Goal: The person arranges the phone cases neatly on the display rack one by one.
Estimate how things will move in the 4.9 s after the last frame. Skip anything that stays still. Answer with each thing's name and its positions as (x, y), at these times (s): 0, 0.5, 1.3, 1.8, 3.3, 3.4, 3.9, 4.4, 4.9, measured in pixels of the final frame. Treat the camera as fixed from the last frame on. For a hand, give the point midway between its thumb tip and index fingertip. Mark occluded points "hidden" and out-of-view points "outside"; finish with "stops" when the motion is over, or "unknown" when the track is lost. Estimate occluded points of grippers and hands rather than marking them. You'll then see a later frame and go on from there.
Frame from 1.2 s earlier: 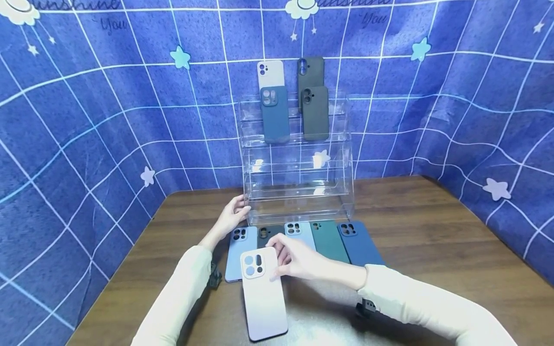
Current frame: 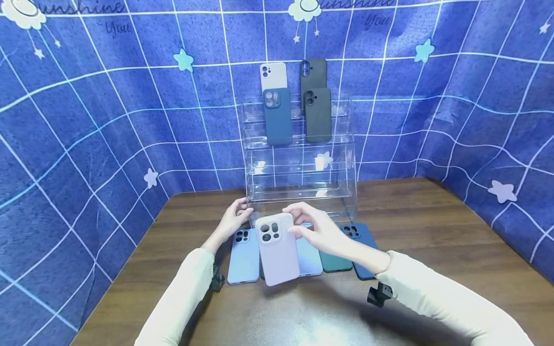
pale pink phone case: (277, 249) (290, 217) (309, 171) (320, 151) (323, 141) stops
right hand: (281, 221) (295, 189) (316, 146) (329, 126) (329, 118) (329, 120) (333, 124) (332, 130) (330, 136)

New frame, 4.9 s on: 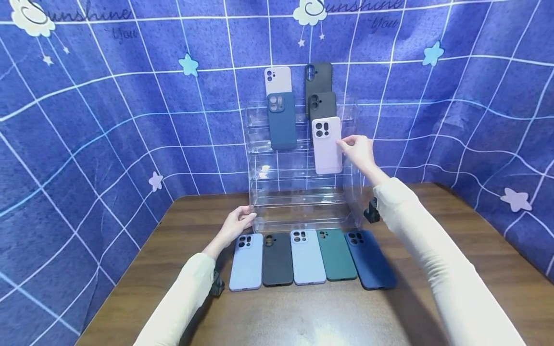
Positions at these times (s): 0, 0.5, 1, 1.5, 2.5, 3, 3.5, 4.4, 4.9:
right hand: (335, 141) (334, 142) (341, 142) (348, 161) (354, 201) (356, 219) (357, 233) (366, 249) (364, 238)

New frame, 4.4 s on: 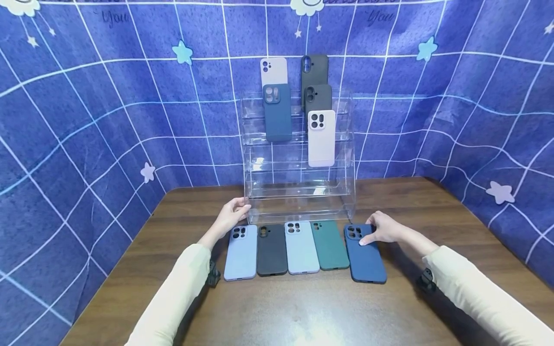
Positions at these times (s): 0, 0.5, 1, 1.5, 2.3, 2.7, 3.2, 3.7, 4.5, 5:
navy blue phone case: (364, 253) (364, 252) (368, 246) (366, 236) (358, 214) (349, 191) (337, 166) (322, 152) (299, 135) (284, 131)
right hand: (358, 239) (357, 229) (357, 220) (360, 207) (357, 184) (352, 161) (343, 137) (327, 122) (303, 107) (291, 106)

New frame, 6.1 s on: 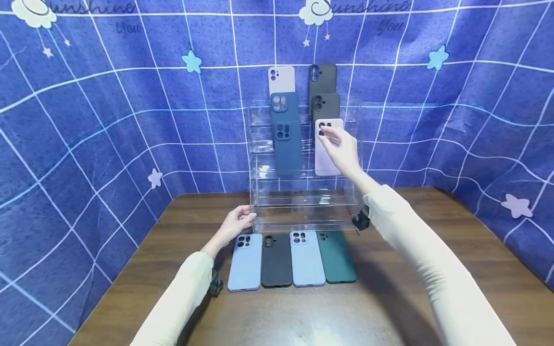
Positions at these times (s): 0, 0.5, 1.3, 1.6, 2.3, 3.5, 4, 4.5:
light blue phone case: (245, 261) (245, 261) (245, 261) (245, 261) (245, 261) (243, 263) (242, 256) (244, 247)
left hand: (249, 211) (248, 211) (249, 212) (249, 213) (243, 224) (230, 237) (229, 228) (229, 217)
right hand: (315, 132) (341, 145) (356, 178) (354, 189) (351, 198) stops

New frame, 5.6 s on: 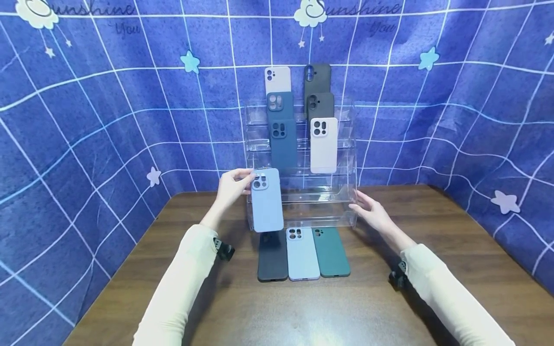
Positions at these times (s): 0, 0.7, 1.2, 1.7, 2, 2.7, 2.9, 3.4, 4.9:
light blue phone case: (267, 200) (278, 165) (282, 171) stops
left hand: (249, 173) (252, 143) (263, 148) (262, 153) (260, 163) (259, 188) (260, 197) (260, 212) (262, 237)

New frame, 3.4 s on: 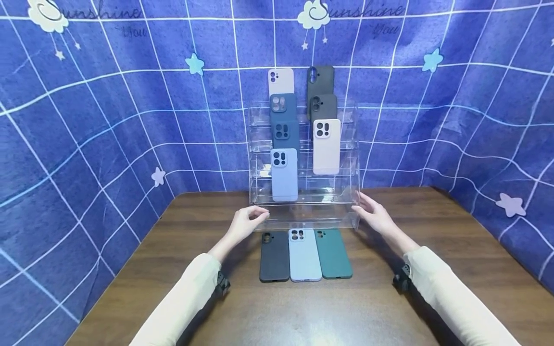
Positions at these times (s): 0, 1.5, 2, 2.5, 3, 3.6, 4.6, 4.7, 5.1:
black phone case: (274, 256) (275, 259) (272, 262) (274, 264) (274, 262) (276, 242) (295, 201) (296, 198) (303, 184)
left hand: (263, 213) (264, 238) (262, 235) (261, 241) (262, 235) (264, 212) (278, 174) (279, 171) (284, 158)

